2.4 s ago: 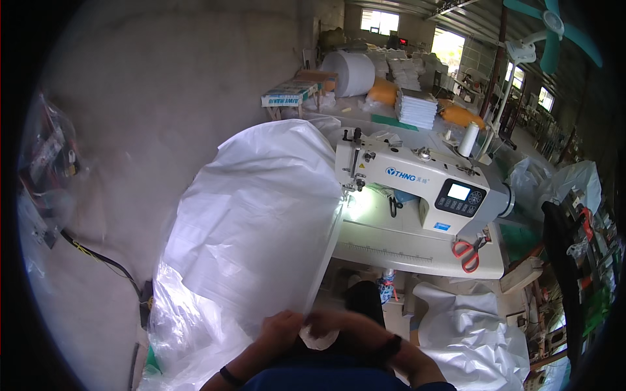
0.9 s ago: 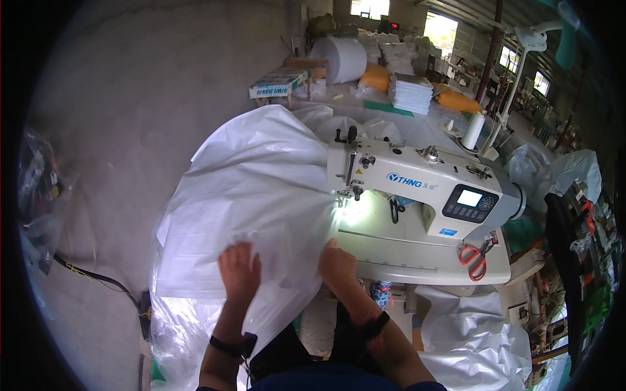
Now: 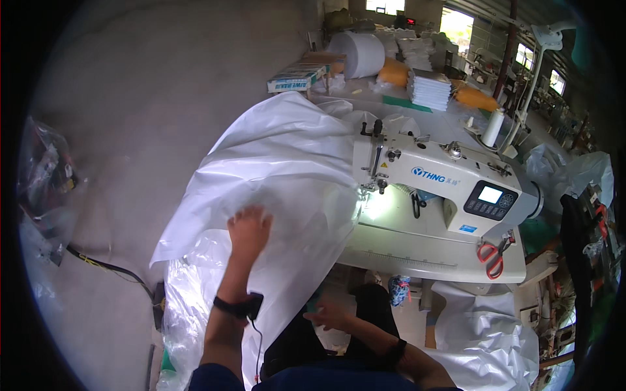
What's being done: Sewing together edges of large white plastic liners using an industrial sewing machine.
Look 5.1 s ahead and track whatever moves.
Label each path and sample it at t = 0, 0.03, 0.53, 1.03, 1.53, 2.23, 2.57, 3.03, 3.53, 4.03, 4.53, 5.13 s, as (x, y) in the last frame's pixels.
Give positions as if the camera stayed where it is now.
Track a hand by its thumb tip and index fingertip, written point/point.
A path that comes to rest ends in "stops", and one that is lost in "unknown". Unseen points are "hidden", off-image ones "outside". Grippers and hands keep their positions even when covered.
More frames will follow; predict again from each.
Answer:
large white plastic liner: (264, 215) (264, 216) (277, 218) (277, 226) (282, 230) (274, 228) (270, 225) (272, 219) (271, 223) (269, 224) (267, 225) (261, 225)
left hand: (271, 218)/(263, 206) (271, 225)/(263, 211) (265, 196)/(264, 186) (317, 253)/(316, 245) (356, 274)/(346, 274) (259, 241)/(254, 224) (238, 225)/(231, 210) (272, 213)/(264, 201) (350, 291)/(348, 288) (355, 237)/(353, 244) (355, 242)/(355, 246) (325, 243)/(329, 229)
right hand: (307, 308)/(317, 302) (304, 310)/(314, 305) (335, 326)/(323, 324) (354, 279)/(337, 273) (354, 286)/(357, 279) (356, 282)/(352, 284) (353, 323)/(351, 324) (346, 280)/(343, 275) (355, 265)/(351, 266) (346, 288)/(345, 286) (354, 280)/(359, 281) (359, 246)/(365, 235)

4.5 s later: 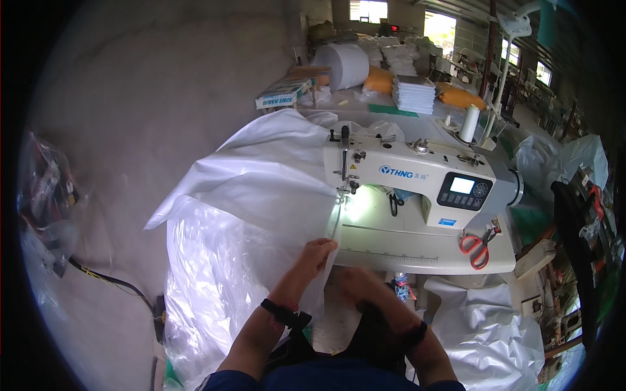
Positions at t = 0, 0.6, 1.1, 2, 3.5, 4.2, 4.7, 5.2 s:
large white plastic liner: (252, 230) (248, 230) (255, 221) (255, 214) (242, 226) (250, 208) (260, 212) (255, 230)
left hand: (335, 242)/(335, 246) (306, 243)/(309, 231) (259, 214)/(259, 205) (234, 199)/(236, 187) (262, 239)/(250, 224) (252, 198)/(247, 187) (250, 198)/(249, 186) (300, 284)/(296, 279)
right hand: (336, 278)/(342, 279) (340, 246)/(345, 236) (338, 233)/(345, 220) (340, 221)/(346, 209) (306, 296)/(307, 291) (255, 315)/(252, 311) (289, 304)/(285, 307) (304, 318)/(297, 323)

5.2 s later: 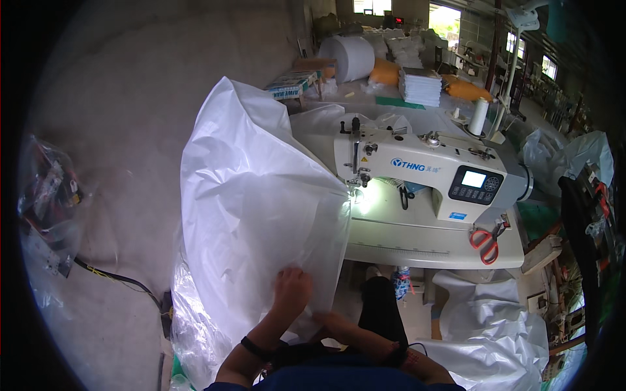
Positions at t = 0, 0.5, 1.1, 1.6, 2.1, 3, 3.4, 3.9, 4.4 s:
left hand: (310, 279)/(306, 273) (313, 299)/(309, 295) (259, 269)/(261, 251) (321, 309)/(322, 302) (337, 294)/(333, 290) (344, 210)/(350, 205) (342, 215)/(348, 208) (334, 264)/(332, 258) (294, 323)/(290, 320)
right hand: (314, 313)/(307, 318) (317, 309)/(315, 307) (320, 296)/(315, 297) (317, 306)/(312, 305) (353, 237)/(356, 236) (354, 213)/(357, 208) (351, 220)/(354, 216) (348, 233)/(355, 227) (293, 312)/(288, 303)

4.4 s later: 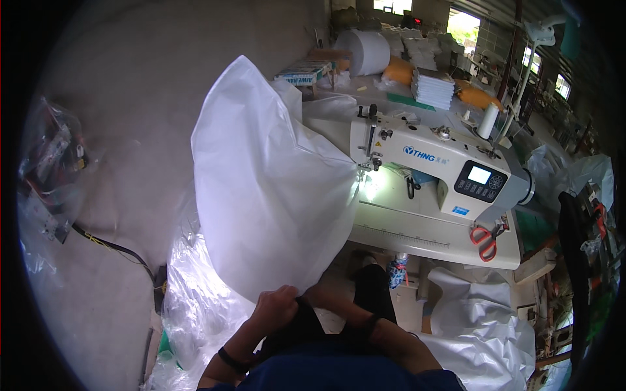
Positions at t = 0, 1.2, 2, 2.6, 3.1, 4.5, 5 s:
large white plastic liner: (269, 200) (267, 200) (276, 193) (280, 184) (278, 188) (268, 205) (264, 201)
left hand: (293, 300)/(290, 296) (320, 303)/(317, 302) (302, 242)/(298, 236) (267, 186)/(260, 174) (278, 188)/(274, 175) (263, 178)/(272, 168) (291, 159)/(300, 152)
right hand: (291, 292)/(286, 283) (347, 235)/(361, 218) (350, 228)/(358, 215) (359, 199)/(365, 192) (327, 271)/(326, 275) (330, 319)/(336, 318) (312, 202)/(312, 206)

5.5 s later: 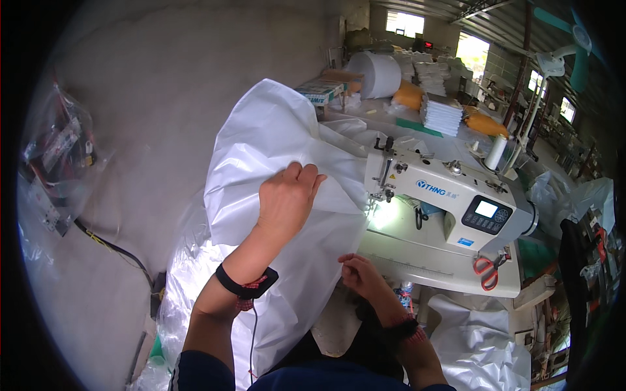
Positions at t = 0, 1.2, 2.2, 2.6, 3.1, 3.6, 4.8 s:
large white plastic liner: (274, 225) (293, 226) (294, 212) (290, 223) (289, 231) (285, 237) (283, 246)
left hand: (316, 188)/(310, 185) (354, 280)/(351, 282) (351, 231)/(356, 221) (357, 297)/(370, 286) (325, 280)/(330, 271) (273, 285)/(272, 284) (274, 348)/(273, 345)
right hand: (348, 261)/(346, 260) (347, 295)/(343, 288) (362, 264)/(367, 255) (365, 272)/(371, 259) (359, 279)/(356, 279) (360, 277)/(356, 278) (351, 283)/(347, 282)

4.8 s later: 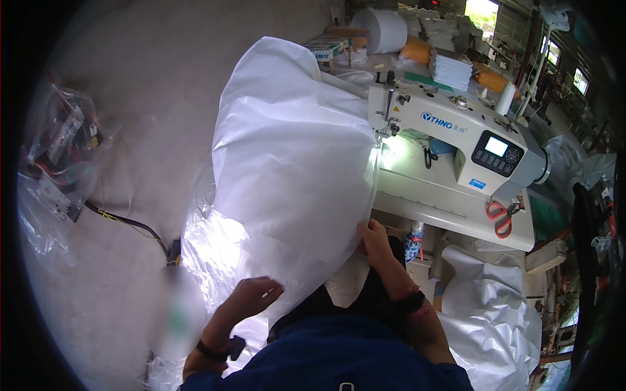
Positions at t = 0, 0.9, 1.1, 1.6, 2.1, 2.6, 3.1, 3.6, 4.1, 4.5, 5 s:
large white plastic liner: (289, 186) (298, 181) (296, 179) (293, 174) (291, 167) (289, 165) (289, 161) (296, 157) stops
left hand: (281, 295)/(280, 292) (339, 253)/(335, 240) (342, 251)/(339, 246) (344, 255)/(341, 255) (335, 256)/(331, 262) (341, 259)/(337, 259) (354, 227)/(350, 231) (354, 211)/(354, 211) (314, 168)/(307, 148) (321, 148)/(316, 133) (285, 176)/(273, 156)
right hand: (360, 224)/(356, 223) (348, 257)/(341, 258) (347, 267)/(342, 273) (338, 275)/(339, 271) (320, 280)/(321, 278) (363, 182)/(370, 176) (366, 199)/(374, 185) (364, 199)/(373, 186) (369, 179)/(373, 177) (372, 162)/(375, 163) (346, 226)/(344, 226)

